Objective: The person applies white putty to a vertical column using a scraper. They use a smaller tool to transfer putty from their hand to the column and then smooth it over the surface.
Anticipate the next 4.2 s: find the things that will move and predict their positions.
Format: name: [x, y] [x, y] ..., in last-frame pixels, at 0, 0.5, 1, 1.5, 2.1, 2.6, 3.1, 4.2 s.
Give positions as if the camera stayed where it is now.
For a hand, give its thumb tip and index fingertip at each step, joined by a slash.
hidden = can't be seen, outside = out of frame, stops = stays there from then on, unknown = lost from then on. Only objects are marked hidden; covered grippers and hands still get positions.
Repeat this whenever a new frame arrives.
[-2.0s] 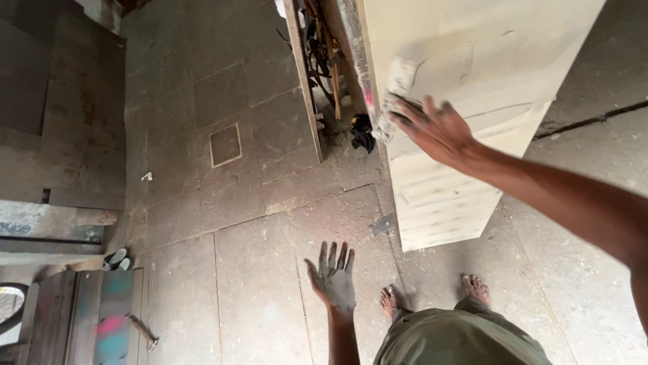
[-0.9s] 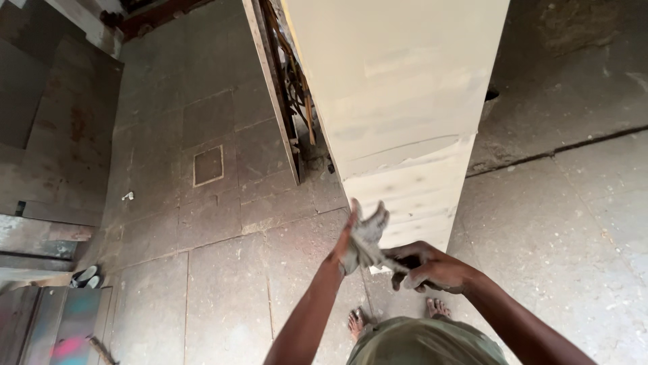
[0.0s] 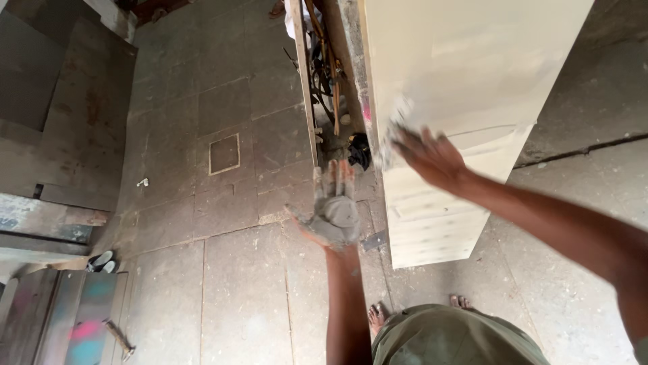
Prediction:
wide metal putty scraper: [396, 132] [515, 73] [383, 183] [342, 98] [432, 219] [517, 141] [439, 145] [362, 245]
left hand: [287, 208]/[314, 166] [259, 250]/[288, 219] [263, 278]/[293, 246] [261, 185]/[298, 150] [434, 163]/[432, 169] [339, 203]/[355, 204] [284, 262]/[299, 261] [232, 237]/[269, 201]
right hand: [432, 149]/[390, 137] [520, 109]/[497, 87] [390, 194]/[390, 190] [358, 145]/[360, 136] [445, 245]/[432, 225] [500, 165]/[518, 148] [407, 156]/[443, 144] [378, 266]/[356, 242]

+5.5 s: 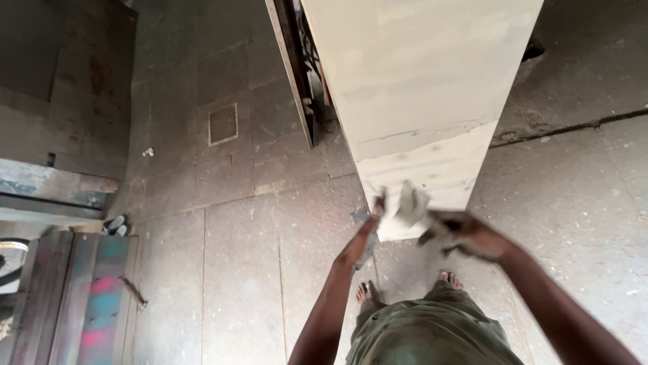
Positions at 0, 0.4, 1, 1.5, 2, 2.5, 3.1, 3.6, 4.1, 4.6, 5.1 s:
wide metal putty scraper: [417, 211] [358, 265] [358, 246] [381, 244] [506, 135] [419, 149] [272, 217] [358, 213] [380, 123] [516, 121] [380, 264]
left hand: [371, 213]/[376, 201] [323, 191]/[335, 185] [257, 200]/[295, 165] [367, 176]/[383, 192] [307, 221]/[321, 223] [264, 260]/[279, 262] [239, 223]/[236, 204] [223, 212]/[253, 177] [238, 215]/[265, 190] [279, 240]/[298, 213] [355, 200]/[380, 195]
right hand: [437, 241]/[424, 215] [386, 291]/[370, 262] [376, 278]/[369, 233] [403, 279]/[389, 262] [482, 159]/[511, 137] [386, 170]/[422, 154] [281, 250]/[282, 217] [370, 242]/[352, 219] [402, 152]/[383, 134] [522, 152]/[507, 128] [417, 292]/[392, 267]

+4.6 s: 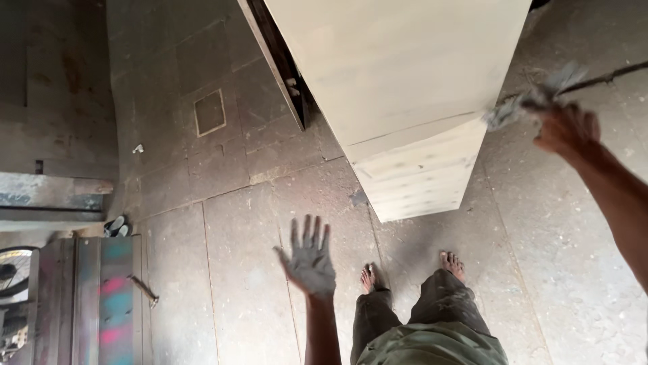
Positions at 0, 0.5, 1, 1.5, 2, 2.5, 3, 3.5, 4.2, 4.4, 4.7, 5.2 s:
wide metal putty scraper: [534, 97] [384, 272] [318, 237] [353, 159] [278, 162] [379, 238] [492, 141] [429, 136] [290, 208] [306, 234] [339, 233] [348, 99]
left hand: [274, 252]/[294, 218] [353, 205]/[381, 193] [239, 233]/[247, 188] [206, 268]/[240, 241] [229, 183]/[258, 154] [362, 185]/[392, 197] [329, 198]/[340, 193] [273, 262]/[290, 261] [253, 212]/[248, 189] [270, 216]/[276, 184] [234, 231]/[270, 198] [240, 219]/[270, 192]
right hand: [540, 133]/[523, 105] [424, 304]/[397, 273] [337, 271]/[325, 235] [371, 173]/[353, 162] [304, 187]/[298, 180] [386, 265]/[381, 246] [477, 164]/[497, 141] [397, 157]/[435, 138] [293, 239]/[294, 208] [314, 268]/[309, 237] [351, 255]/[331, 230] [378, 116]/[353, 104]

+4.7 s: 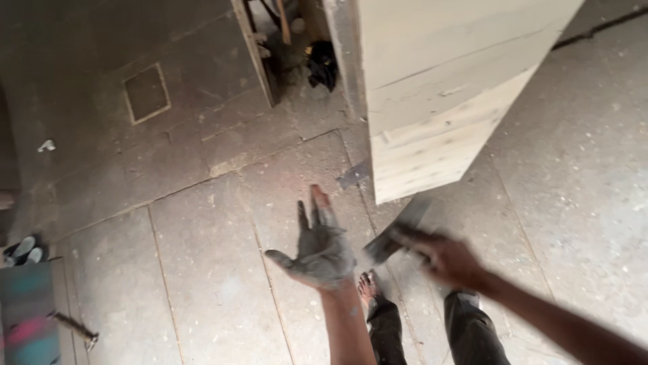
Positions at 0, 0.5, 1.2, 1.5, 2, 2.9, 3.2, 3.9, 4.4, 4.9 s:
wide metal putty scraper: [398, 230] [387, 59] [516, 124] [476, 236] [459, 286] [491, 200] [518, 26] [493, 76] outside [364, 139]
left hand: [264, 252]/[302, 199] [281, 234]/[305, 192] [417, 192]/[400, 165] [457, 209]/[454, 204] [408, 310]/[384, 221] [367, 193]/[389, 161] [334, 271]/[349, 242] [305, 307]/[322, 279] [307, 304]/[325, 277] [291, 278]/[297, 239]
right hand: [417, 254]/[389, 228] [429, 78]/[394, 67] [540, 152]/[524, 121] [516, 279]/[477, 245] [479, 345]/[457, 301] [507, 225]/[487, 191] [505, 88]/[511, 41] [477, 110]/[481, 77] [562, 48]/[584, 12] [378, 176]/[370, 147]

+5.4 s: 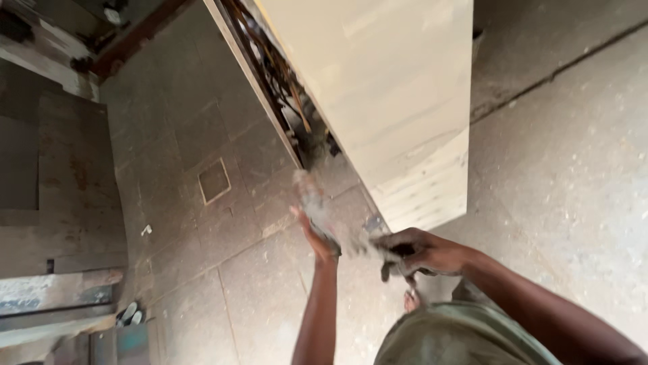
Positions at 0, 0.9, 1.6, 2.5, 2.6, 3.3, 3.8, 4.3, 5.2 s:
wide metal putty scraper: [362, 243] [471, 60] [326, 200] [471, 115] [466, 118] [307, 180] [373, 263] [354, 174] [429, 177]
left hand: [301, 217]/[303, 189] [267, 257]/[295, 222] [279, 243]/[287, 222] [325, 250]/[338, 250] [315, 269]/[331, 268] [272, 303]/[285, 295] [347, 259]/[336, 235] [319, 269]/[327, 234] [352, 268]/[348, 243]
right hand: [392, 268]/[366, 238] [456, 97]/[465, 74] [347, 219]/[334, 199] [456, 144]/[476, 118] [444, 148]/[467, 121] [312, 198]/[315, 175] [385, 282]/[376, 266] [387, 182]/[353, 179] [448, 196]/[425, 175]

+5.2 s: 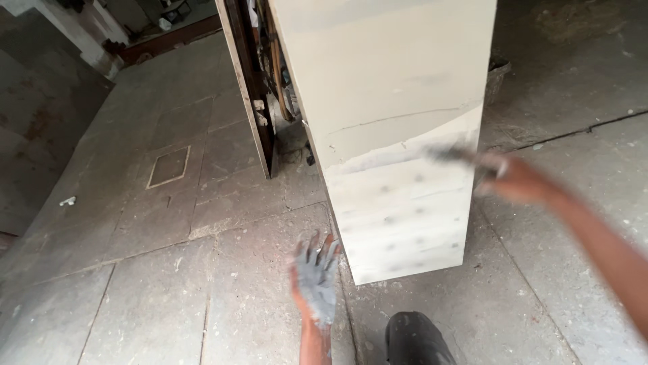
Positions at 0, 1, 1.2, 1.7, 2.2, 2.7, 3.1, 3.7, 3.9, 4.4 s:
wide metal putty scraper: [458, 156] [324, 258] [330, 221] [358, 223] [388, 227] [352, 288] [499, 116] [394, 128] [362, 133] [279, 227]
left hand: [292, 259]/[304, 234] [220, 269]/[236, 215] [179, 271]/[206, 215] [211, 271]/[244, 231] [257, 218]/[297, 182] [315, 216]/[341, 225] [257, 222]/[284, 217] [211, 297]/[238, 276] [220, 286]/[247, 262] [239, 234]/[242, 198]
right hand: [482, 195]/[452, 154] [342, 281]/[324, 251] [360, 233]/[334, 225] [335, 191]/[335, 188] [401, 257]/[393, 236] [381, 310]/[377, 292] [492, 136]/[497, 122] [362, 155]/[407, 130] [322, 150]/[368, 136] [298, 261]/[287, 232]

